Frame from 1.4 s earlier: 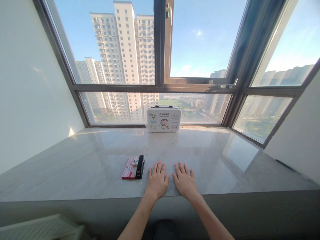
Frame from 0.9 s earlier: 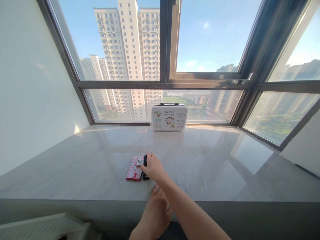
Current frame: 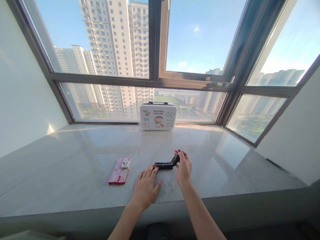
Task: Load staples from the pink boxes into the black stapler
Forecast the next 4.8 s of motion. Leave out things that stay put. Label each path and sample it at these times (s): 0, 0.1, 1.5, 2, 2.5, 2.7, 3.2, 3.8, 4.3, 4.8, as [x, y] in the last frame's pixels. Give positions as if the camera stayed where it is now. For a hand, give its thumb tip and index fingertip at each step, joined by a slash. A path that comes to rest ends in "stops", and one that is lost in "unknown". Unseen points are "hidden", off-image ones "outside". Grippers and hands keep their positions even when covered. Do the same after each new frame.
pink staple box: [122, 177] [122, 177] [160, 178] [165, 178] stops
silver strip of staples: hidden hidden hidden [167, 176] [166, 178] [164, 173] [159, 163] stops
left hand: [160, 180]/[160, 168] [160, 180]/[159, 168] [158, 183]/[158, 173] [158, 184]/[158, 172] [158, 175]/[158, 174] [156, 171]/[153, 163] [158, 169]/[156, 166] [155, 166]/[157, 164] stops
right hand: [180, 154]/[178, 151] [190, 158]/[185, 157] [166, 177]/[165, 177] [171, 174]/[171, 175] [168, 183]/[168, 174] [163, 180]/[164, 177] [157, 165]/[157, 164] [163, 162]/[163, 166] [161, 163]/[161, 166] [160, 164]/[160, 162]

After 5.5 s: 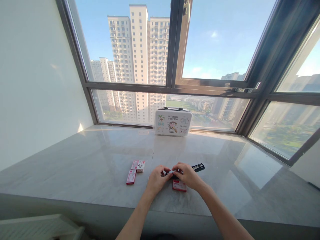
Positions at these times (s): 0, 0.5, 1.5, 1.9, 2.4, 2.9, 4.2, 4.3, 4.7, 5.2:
black stapler: [180, 172] [180, 172] [180, 177] [174, 174] [199, 183] [188, 187] [185, 185] stops
pink staple box: [179, 186] [179, 186] [179, 186] [179, 186] [183, 189] [179, 192] [179, 197] stops
pink staple box: [131, 177] [131, 177] [131, 177] [131, 177] [131, 177] [131, 177] [176, 187] stops
pink staple box: [134, 165] [134, 165] [134, 165] [134, 165] [134, 165] [134, 165] [134, 165] [134, 165] [134, 165] [129, 179]
left hand: [172, 174]/[170, 172] [172, 175]/[170, 172] [175, 179]/[173, 175] [174, 179]/[172, 176] [177, 193]/[191, 187] [175, 200]/[179, 185] [179, 198]/[177, 178] [183, 200]/[181, 180] [159, 170]/[161, 159] [136, 182]/[129, 181]
right hand: [175, 173]/[173, 173] [176, 173]/[173, 173] [187, 170]/[186, 168] [177, 179]/[179, 176] [195, 178]/[197, 186] [187, 183]/[183, 188] [186, 193]/[185, 182] stops

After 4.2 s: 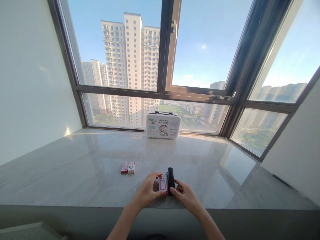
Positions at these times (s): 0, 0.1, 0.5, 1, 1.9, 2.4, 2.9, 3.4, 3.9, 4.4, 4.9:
pink staple box: [163, 184] [166, 184] [165, 185] [165, 185] [165, 185] [165, 185] [165, 185] [165, 187] [165, 189] stops
pink staple box: [125, 168] [125, 168] [125, 168] [119, 180] [141, 187] [147, 187] [152, 186] [165, 182] stops
small white printed box: [131, 168] [131, 168] [131, 168] [131, 168] [131, 168] [131, 168] [131, 168] [131, 168] [131, 168] [143, 168] [164, 171]
left hand: [165, 193]/[164, 176] [168, 194]/[168, 177] [148, 169]/[149, 159] [126, 182]/[118, 182] [141, 194]/[139, 175] [153, 198]/[151, 181] [152, 198]/[152, 177] [169, 194]/[167, 176] [168, 188]/[164, 171] [143, 165]/[140, 171] [164, 170]/[160, 180]
right hand: [172, 188]/[172, 179] [172, 188]/[172, 179] [172, 188]/[174, 177] [172, 189]/[173, 179] [171, 192]/[176, 176] [172, 194]/[173, 180] [172, 194]/[172, 181] [172, 194]/[171, 181] [172, 195]/[175, 177] [167, 197]/[170, 181] [168, 195]/[168, 183]

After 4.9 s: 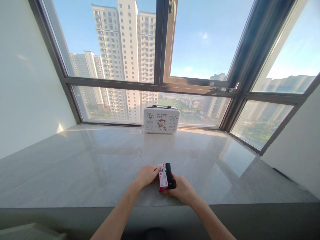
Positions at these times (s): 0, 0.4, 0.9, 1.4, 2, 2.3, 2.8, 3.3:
black stapler: [170, 175] [201, 170] [210, 170] stops
pink staple box: [163, 191] [195, 181] [207, 181] stops
pink staple box: [163, 188] [195, 178] [207, 178] stops
pink staple box: [163, 179] [196, 173] [207, 173] stops
small white printed box: [162, 168] [192, 164] [200, 164] stops
left hand: [162, 167]/[158, 177] [192, 163]/[188, 175] [178, 154]/[179, 166] [159, 173]/[160, 164] [159, 179]/[158, 168] [159, 180]/[158, 168] [161, 171]/[159, 161] [161, 177]/[159, 167]
right hand: [167, 193]/[167, 180] [199, 184]/[197, 178] [225, 188]/[224, 175] [177, 181]/[178, 181] [167, 179]/[170, 168] [166, 173]/[170, 163] unknown

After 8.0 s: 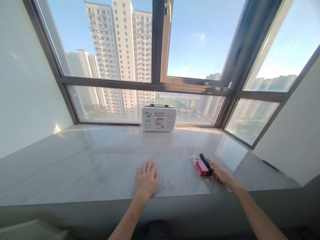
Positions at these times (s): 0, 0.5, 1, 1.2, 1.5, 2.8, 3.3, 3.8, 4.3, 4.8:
black stapler: hidden [175, 165] [175, 171] [175, 170] [175, 171] [174, 170] [162, 165] [172, 168] stops
pink staple box: hidden [170, 177] [159, 173] [154, 172] [149, 170] [160, 174] [162, 183] [162, 182] [166, 181] [161, 181]
pink staple box: hidden [170, 174] [155, 171] [148, 170] [139, 168] stops
pink staple box: hidden [170, 168] [157, 169] [146, 166] [137, 164] [127, 173] stops
small white printed box: hidden [170, 158] [159, 160] [160, 156] stops
left hand: [158, 173]/[156, 163] [155, 168]/[155, 163] [159, 171]/[155, 169] [150, 167]/[146, 167] [141, 166]/[137, 164] [161, 177]/[161, 170] [161, 190]/[162, 173] [160, 189]/[159, 179] [158, 186]/[157, 180] [158, 185]/[158, 177]

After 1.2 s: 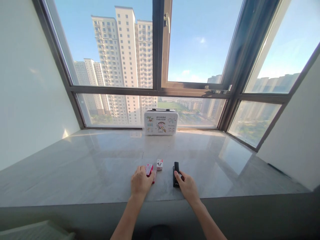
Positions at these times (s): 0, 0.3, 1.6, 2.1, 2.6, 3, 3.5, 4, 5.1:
black stapler: [176, 174] [176, 175] [175, 174] [164, 169] [173, 171] [173, 171] [173, 171] [173, 171] hidden
pink staple box: [156, 176] [151, 174] [162, 178] [164, 187] [164, 186] [168, 185] [163, 184] [160, 184] [167, 182]
pink staple box: [150, 173] [142, 172] stops
pink staple box: [149, 169] [140, 168] [130, 177] stops
left hand: [152, 171]/[148, 171] [143, 169]/[140, 168] [163, 181]/[163, 174] [163, 193]/[164, 177] [162, 192]/[161, 183] [160, 190]/[159, 183] [160, 189]/[160, 181] [160, 189]/[160, 181] [164, 180]/[164, 176]
right hand: [177, 173]/[175, 175] [177, 173]/[176, 176] [179, 176]/[177, 168] [163, 167]/[165, 165] [185, 175]/[185, 180] [176, 180]/[178, 185] [163, 172]/[163, 173] [164, 185]/[162, 184] unknown

